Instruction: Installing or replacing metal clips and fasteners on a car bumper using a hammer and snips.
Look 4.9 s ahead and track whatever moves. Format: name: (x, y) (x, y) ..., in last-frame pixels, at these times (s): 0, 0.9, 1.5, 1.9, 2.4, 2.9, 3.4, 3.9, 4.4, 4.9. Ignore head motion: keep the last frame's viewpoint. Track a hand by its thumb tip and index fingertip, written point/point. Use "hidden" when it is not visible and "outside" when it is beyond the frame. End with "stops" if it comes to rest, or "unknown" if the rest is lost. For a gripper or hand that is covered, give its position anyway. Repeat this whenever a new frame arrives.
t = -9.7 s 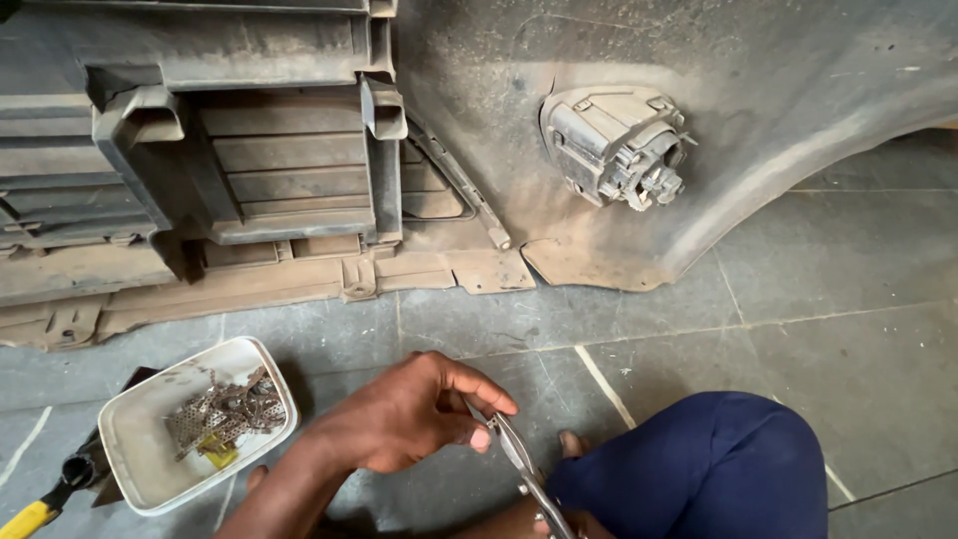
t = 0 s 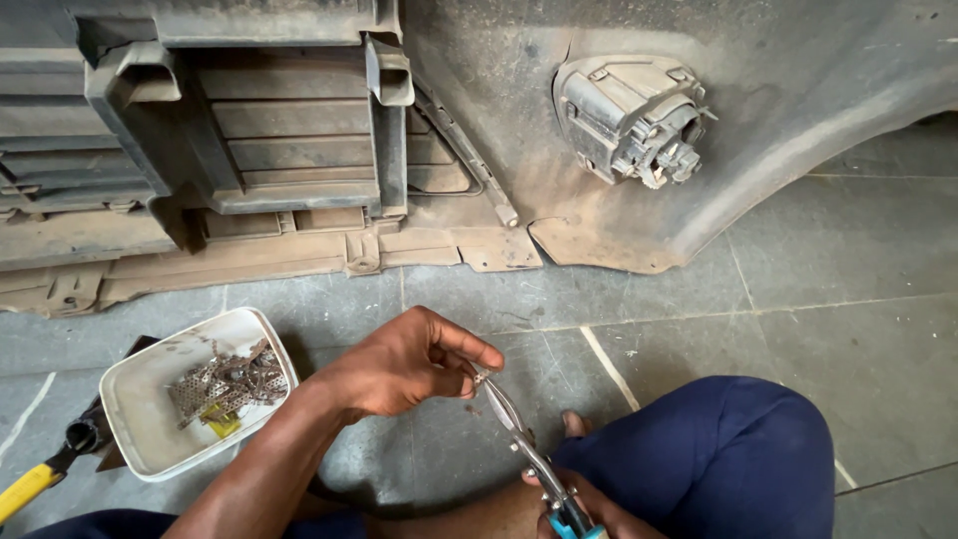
tin snips with blue and white handles: hidden hidden hidden hidden (583, 366) (597, 315) (555, 330) (595, 313) (587, 314) (577, 319)
small metal clip strip: (476, 374) (465, 381) (470, 387) (447, 376) hidden hidden hidden hidden (199, 374) hidden
left hand: (472, 396)/(494, 372) (461, 398)/(492, 378) (456, 393)/(497, 384) (430, 377)/(445, 343) (398, 353)/(421, 333) (420, 368)/(415, 370) (417, 381)/(414, 377) (389, 321)/(399, 324) (173, 376)/(193, 361) (258, 366)/(250, 361)

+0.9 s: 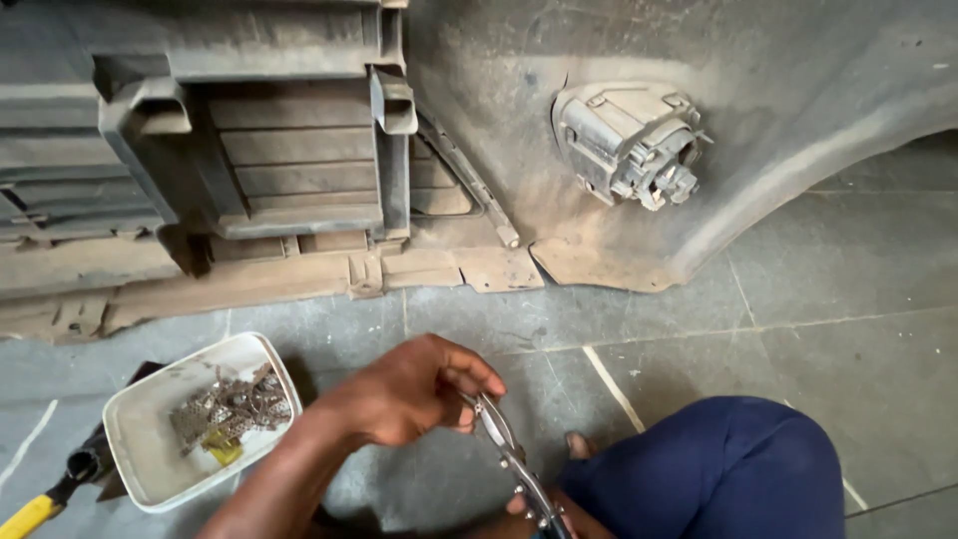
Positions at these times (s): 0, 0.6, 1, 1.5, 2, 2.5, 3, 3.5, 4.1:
tin snips with blue and white handles: hidden hidden hidden (588, 386) (601, 334) (560, 349) (600, 332) (592, 333) (581, 337)
small metal clip strip: (472, 401) (476, 407) (453, 396) hidden hidden hidden hidden (207, 397) hidden
left hand: (467, 419)/(498, 398) (462, 414)/(503, 404) (436, 398)/(450, 363) (404, 374)/(426, 353) (426, 388)/(421, 390) (422, 402)/(419, 397) (396, 342)/(405, 345) (182, 399)/(202, 383) (265, 388)/(258, 383)

